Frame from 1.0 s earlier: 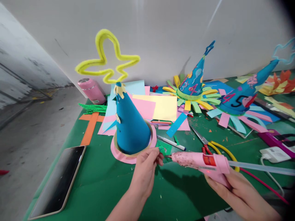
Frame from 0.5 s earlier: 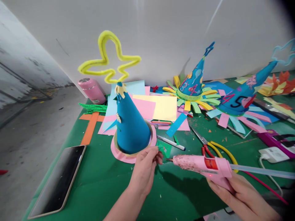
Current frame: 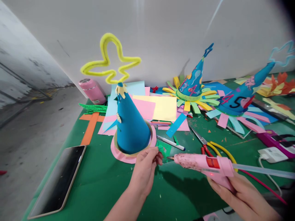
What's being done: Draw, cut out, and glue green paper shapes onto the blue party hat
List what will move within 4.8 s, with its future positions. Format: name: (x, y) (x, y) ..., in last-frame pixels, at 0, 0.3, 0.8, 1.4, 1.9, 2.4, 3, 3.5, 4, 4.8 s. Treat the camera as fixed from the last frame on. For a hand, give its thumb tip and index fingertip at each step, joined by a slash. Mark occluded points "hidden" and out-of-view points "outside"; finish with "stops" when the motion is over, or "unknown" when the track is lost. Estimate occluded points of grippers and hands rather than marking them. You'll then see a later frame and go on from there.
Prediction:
pink hot glue gun: (210, 166) (209, 168) (209, 164) (217, 150) (234, 133) (217, 155) (223, 161) (221, 125) (218, 133) (218, 133)
small green paper cutout: (162, 151) (162, 151) (165, 154) (165, 155) (164, 152) (169, 156) (166, 154) (147, 161) (129, 157) (121, 151)
left hand: (159, 148)/(161, 156) (158, 147)/(161, 156) (162, 150)/(164, 160) (162, 151)/(164, 161) (160, 149)/(162, 160) (166, 152)/(169, 163) (162, 150)/(165, 160) (146, 158)/(146, 167) (123, 155)/(129, 169) (116, 151)/(122, 161)
right hand: (214, 189)/(206, 174) (213, 190)/(207, 175) (211, 183)/(205, 172) (215, 170)/(209, 160) (231, 149)/(229, 151) (214, 169)/(213, 170) (220, 170)/(218, 165) (226, 133)/(225, 130) (194, 138)/(193, 129) (143, 151)/(146, 135)

